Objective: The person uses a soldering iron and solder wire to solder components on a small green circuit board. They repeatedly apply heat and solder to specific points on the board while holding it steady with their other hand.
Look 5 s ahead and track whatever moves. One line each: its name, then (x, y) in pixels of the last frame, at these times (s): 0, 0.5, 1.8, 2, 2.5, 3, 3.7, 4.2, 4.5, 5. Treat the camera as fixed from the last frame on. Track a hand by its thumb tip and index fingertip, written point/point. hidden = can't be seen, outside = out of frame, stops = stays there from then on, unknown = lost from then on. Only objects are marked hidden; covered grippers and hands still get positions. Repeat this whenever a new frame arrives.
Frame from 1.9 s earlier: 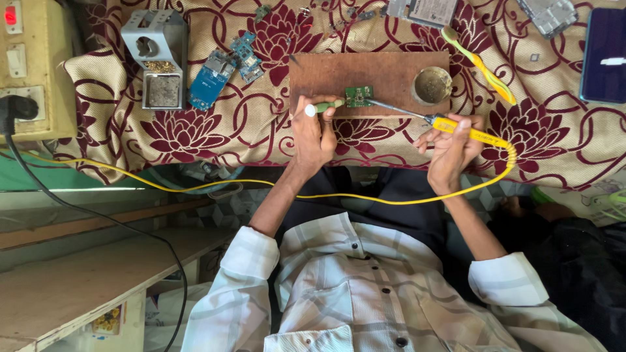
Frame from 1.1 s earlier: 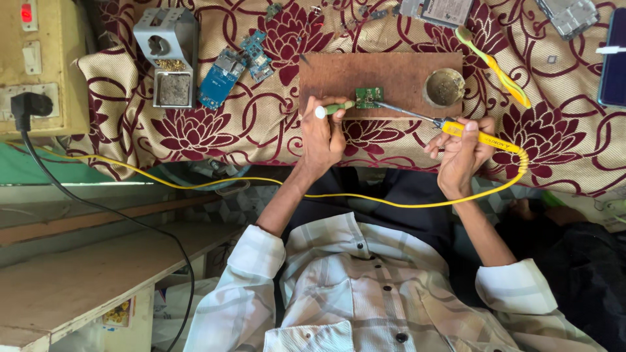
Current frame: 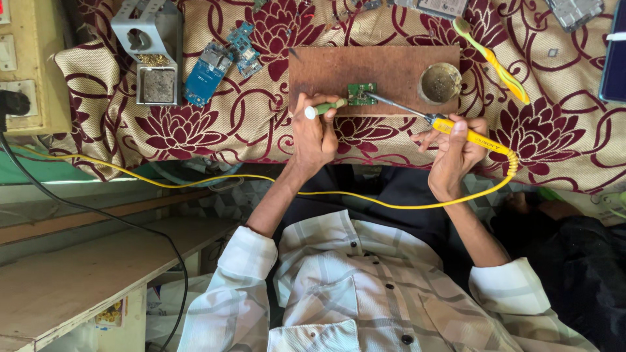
right hand: (462, 124)/(453, 121) (480, 124)/(463, 121) (467, 126)/(453, 120) stops

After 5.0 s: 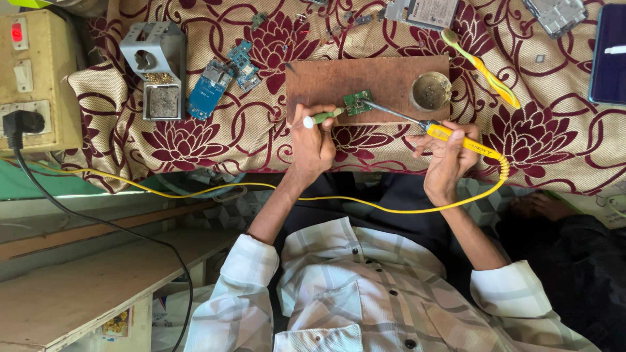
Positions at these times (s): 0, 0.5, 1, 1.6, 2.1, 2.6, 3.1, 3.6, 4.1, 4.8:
yellow soldering iron: (440, 133) (437, 131) (447, 133) (444, 135) (445, 134) (444, 135) (445, 135) (443, 137) (433, 145) (416, 98)
right hand: (460, 133)/(447, 127) (455, 131)/(444, 126) (471, 132)/(456, 129) (466, 132)/(452, 128) (468, 132)/(454, 129) (466, 131)/(453, 129) (463, 129)/(451, 129) (457, 130)/(454, 135) (444, 140)/(443, 145) (419, 83)/(434, 105)

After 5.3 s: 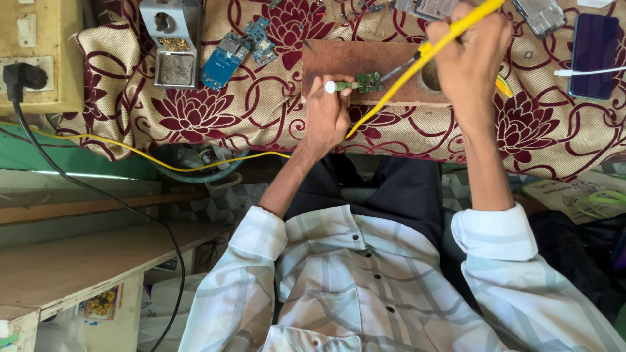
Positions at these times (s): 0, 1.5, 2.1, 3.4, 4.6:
yellow soldering iron: (430, 47) (442, 104) (430, 127) (431, 114) (440, 107)
green screwdriver with white cap: (341, 86) (343, 88) (339, 88) (337, 80) (327, 81)
left hand: (343, 91)/(346, 87) (339, 101)/(345, 84) (340, 93)/(347, 86) (344, 81)/(345, 76) (335, 80)/(330, 76)
right hand: (439, 33)/(454, 47) (461, 95)/(454, 111) (433, 132)/(434, 124) (434, 121)/(438, 110) (457, 113)/(447, 100)

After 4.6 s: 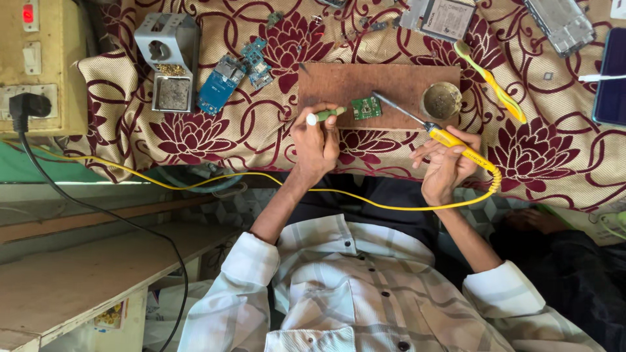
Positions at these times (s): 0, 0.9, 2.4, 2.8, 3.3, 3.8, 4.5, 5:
yellow soldering iron: (443, 138) (455, 146) (459, 136) (455, 140) (451, 145) (453, 143) (457, 154) (562, 153)
green screwdriver with white cap: (324, 115) (324, 116) (334, 115) (336, 116) (336, 118) (336, 118) (338, 120) (342, 122)
left hand: (332, 115)/(327, 111) (325, 122)/(333, 108) (340, 117)/(340, 115) (339, 120)/(341, 115) (338, 120)/(339, 115) (338, 121)/(341, 116) (342, 124)/(345, 118) (342, 133)/(347, 120)
right hand: (460, 147)/(451, 130) (484, 139)/(465, 139) (489, 136)/(468, 131) (480, 141)/(467, 132) (474, 140)/(462, 142) (478, 139)/(465, 135) (480, 153)/(468, 147) (611, 160)/(580, 159)

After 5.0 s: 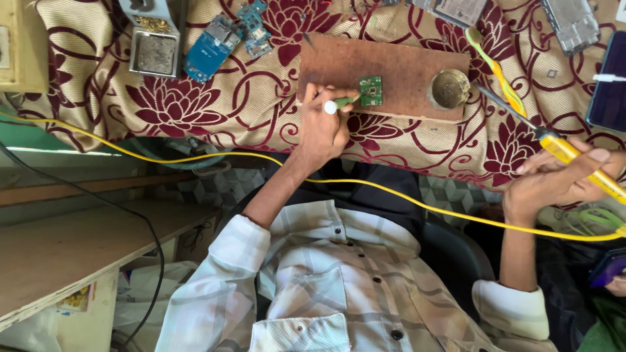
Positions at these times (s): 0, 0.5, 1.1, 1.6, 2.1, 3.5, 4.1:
yellow soldering iron: (558, 148) (537, 139) (492, 123) (462, 126) (459, 129) (462, 127) (456, 127)
right hand: (606, 158)/(574, 155) (576, 132)/(552, 139) (503, 133)/(502, 125) (485, 128)/(468, 120) (481, 128)/(465, 124) (483, 127)/(468, 124) (476, 127)/(462, 124)

